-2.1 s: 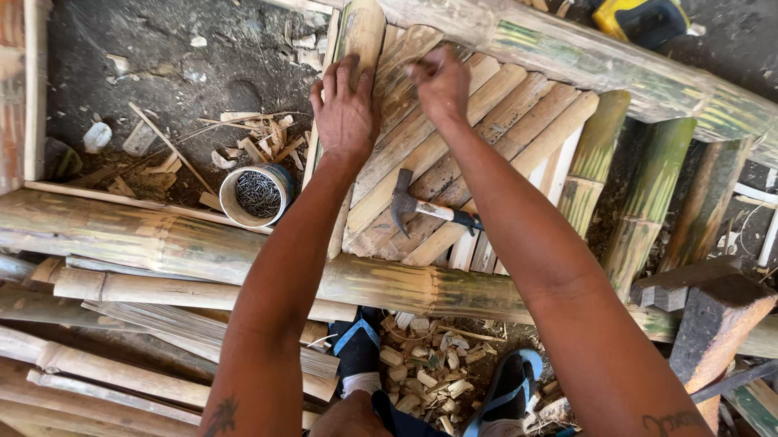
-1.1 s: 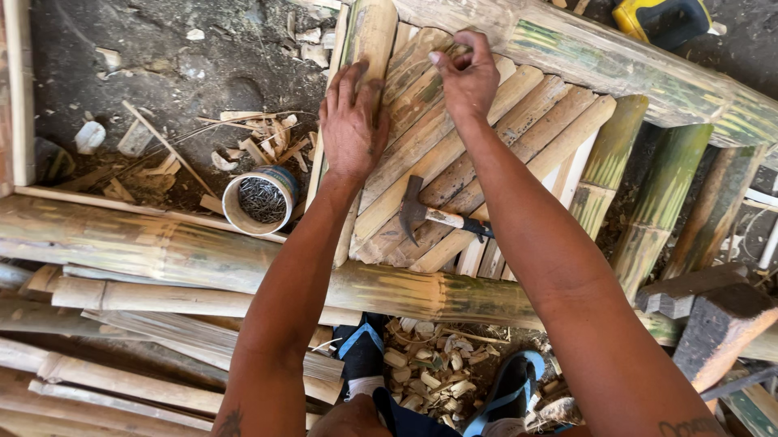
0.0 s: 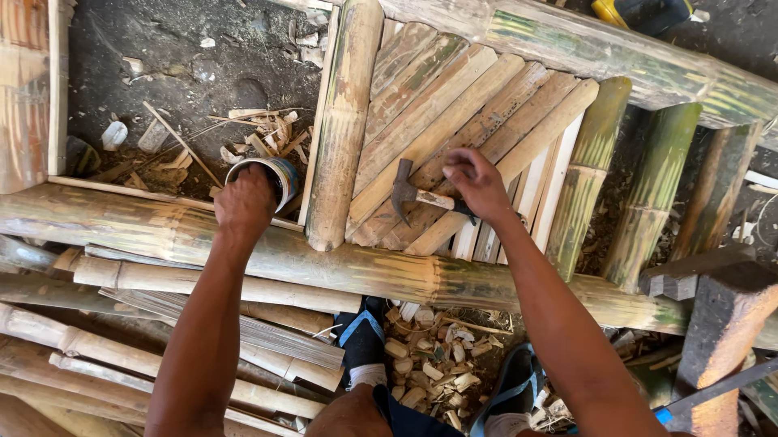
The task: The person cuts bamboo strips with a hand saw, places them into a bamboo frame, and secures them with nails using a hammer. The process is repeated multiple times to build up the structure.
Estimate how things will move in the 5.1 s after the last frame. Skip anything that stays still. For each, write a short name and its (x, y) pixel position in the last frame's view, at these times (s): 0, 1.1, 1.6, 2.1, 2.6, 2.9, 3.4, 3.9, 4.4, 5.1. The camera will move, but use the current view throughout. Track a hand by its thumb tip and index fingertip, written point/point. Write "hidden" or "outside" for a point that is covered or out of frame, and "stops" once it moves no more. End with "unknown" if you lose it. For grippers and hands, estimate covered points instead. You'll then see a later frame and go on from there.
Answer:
claw hammer: (433, 199) (490, 87) (474, 85) (484, 101) (472, 84) (480, 93) (460, 89) (487, 111) (484, 110) (481, 105)
left hand: (256, 193)/(251, 182) (425, 42)/(426, 34) (422, 42)/(426, 31) (406, 43)/(419, 29) (401, 46)/(408, 19) (392, 39)/(398, 10) (389, 35)/(392, 7) (272, 183)/(271, 177) (281, 155)/(286, 161) (393, 71)/(393, 69)
right hand: (442, 173)/(446, 158) (494, 110)/(500, 100) (480, 102)/(487, 88) (484, 101)/(493, 88) (490, 91)/(496, 81) (488, 89)/(488, 78) (458, 117)/(449, 124) (472, 130)/(462, 137) (472, 129)/(463, 134) (466, 128)/(460, 130)

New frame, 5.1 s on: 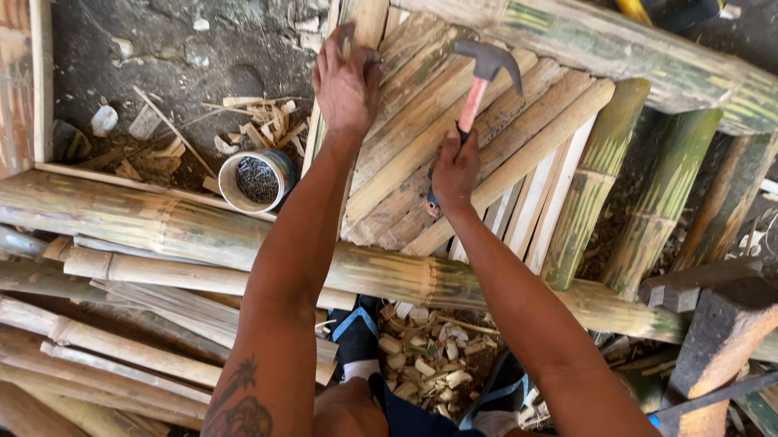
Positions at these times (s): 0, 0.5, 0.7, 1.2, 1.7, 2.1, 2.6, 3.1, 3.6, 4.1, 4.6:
claw hammer: (470, 107) (425, 109) (412, 112) (458, 111) (421, 112) (460, 120) (410, 110) (365, 131) stops
left hand: (374, 68)/(374, 66) (373, 69)/(368, 68) (372, 65)/(370, 66) (376, 92)/(339, 21) (381, 98)/(325, 31) (377, 97)/(321, 35) (329, 188)/(314, 155) (236, 362)/(238, 347) outside/(184, 413) outside outside
right hand: (450, 134)/(445, 135) (421, 140)/(420, 138) (414, 144)/(415, 143) (442, 145)/(432, 144) (412, 147)/(401, 149) (420, 141)/(413, 141) (403, 170)/(415, 139) (289, 335)/(279, 325) (249, 377)/(236, 365) (252, 379)/(240, 366) (240, 394)/(224, 380)

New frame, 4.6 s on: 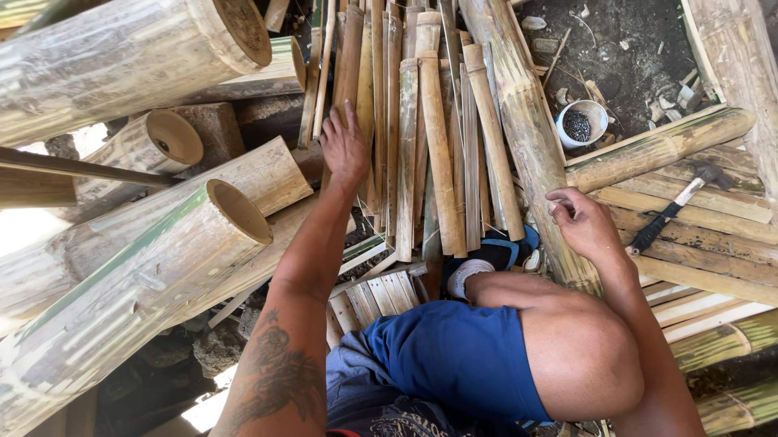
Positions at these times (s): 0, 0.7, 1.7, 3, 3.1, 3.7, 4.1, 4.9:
flat brown bamboo strip: (345, 91) (517, 121) (740, 305) outside outside outside outside outside
left hand: (352, 140)/(344, 102) (534, 148)/(531, 142) (732, 300)/(775, 301) outside outside outside outside outside
right hand: (553, 210)/(550, 196) (621, 205)/(628, 192) outside outside outside outside outside outside

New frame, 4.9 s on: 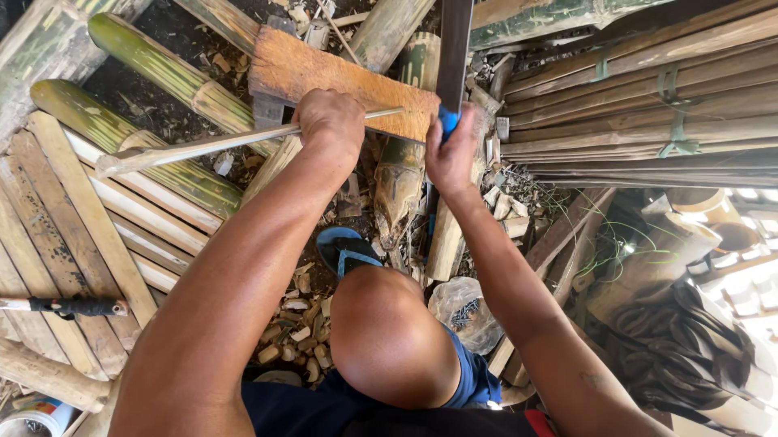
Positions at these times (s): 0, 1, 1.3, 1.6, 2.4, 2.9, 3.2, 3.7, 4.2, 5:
machete with blue handle: (453, 63) (201, 146) (61, 186) (39, 231) (48, 258) (47, 251) (40, 251) (59, 334) (31, 344) (57, 336)
flat brown bamboo strip: (261, 135) (52, 244) (44, 228) (45, 229) (67, 276) (67, 274) (55, 268) (53, 249) (65, 246) (59, 248)
left hand: (332, 139)/(328, 129) (99, 263)/(27, 249) (88, 243)/(19, 225) (97, 243)/(17, 226) (128, 348)/(86, 340) (125, 349)/(84, 341) (123, 347)/(92, 342) (121, 345)/(98, 340) stops
right hand: (432, 123)/(441, 116) (310, 178)/(316, 164) (242, 183)/(243, 162) (225, 200)/(220, 178) (221, 205)/(222, 186) (225, 207)/(224, 187) (225, 206)/(211, 188) (209, 245)/(218, 229) (193, 254)/(202, 238) (204, 252)/(214, 236)

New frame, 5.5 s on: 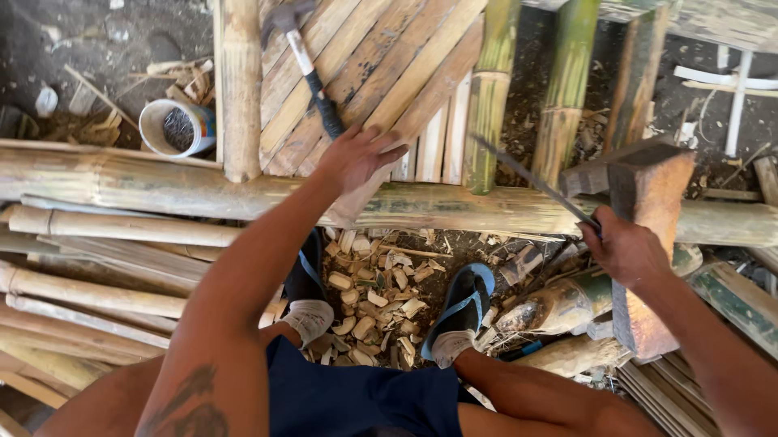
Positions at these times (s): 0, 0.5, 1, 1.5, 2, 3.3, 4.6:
machete with blue handle: (541, 185) (771, 263) (703, 259) (693, 235) (769, 246) (705, 245) (703, 248)
flat brown bamboo strip: (407, 127) (454, 176) (570, 262) (580, 261) (621, 284) (566, 294) (559, 216)
left hand: (372, 162)/(403, 148) (459, 194)/(475, 194) (575, 259)/(586, 251) (579, 268)/(587, 241) (581, 302)/(613, 282) (574, 310)/(572, 285) (612, 240)/(636, 237)
right hand: (583, 233)/(599, 230) (674, 309)/(701, 302) (635, 317)/(639, 318) (633, 299)/(649, 297) (673, 293)/(688, 298) (637, 290)/(656, 296) (651, 298)/(655, 303)

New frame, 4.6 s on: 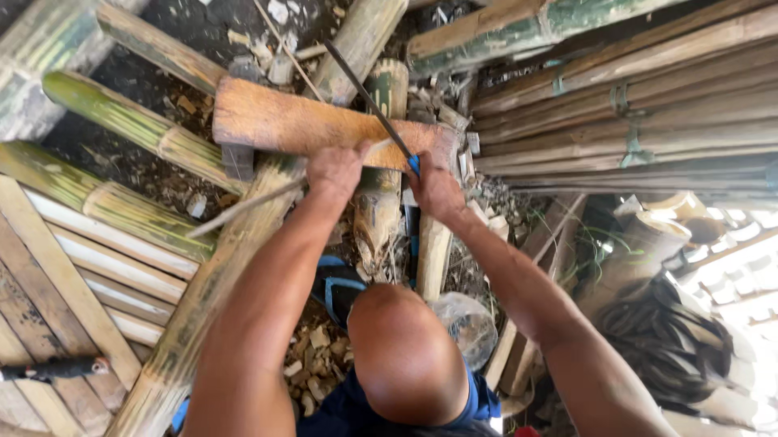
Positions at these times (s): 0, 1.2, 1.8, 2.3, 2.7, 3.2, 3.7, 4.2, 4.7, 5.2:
machete with blue handle: (376, 109) (382, 117) (395, 90) (393, 137) (355, 273) stops
flat brown bamboo strip: (294, 187) (295, 175) (301, 172) (309, 201) (134, 207) outside (16, 417) (117, 255) (105, 210) (108, 204)
left hand: (344, 159)/(359, 134) (350, 151)/(357, 136) (345, 154)/(359, 138) (347, 187)/(350, 165) (209, 241)/(215, 229) outside (117, 413)/(119, 404) (177, 338)/(151, 331) (152, 298)/(117, 297) (157, 287)/(127, 288)
right hand: (407, 168)/(417, 165) (413, 168)/(425, 157) (429, 159)/(440, 151) (420, 197)/(434, 187) (340, 187)/(336, 165) (7, 370)/(15, 359) (72, 381)/(76, 384) (150, 286)/(156, 277) (121, 215)/(140, 169) (123, 222)/(129, 170)

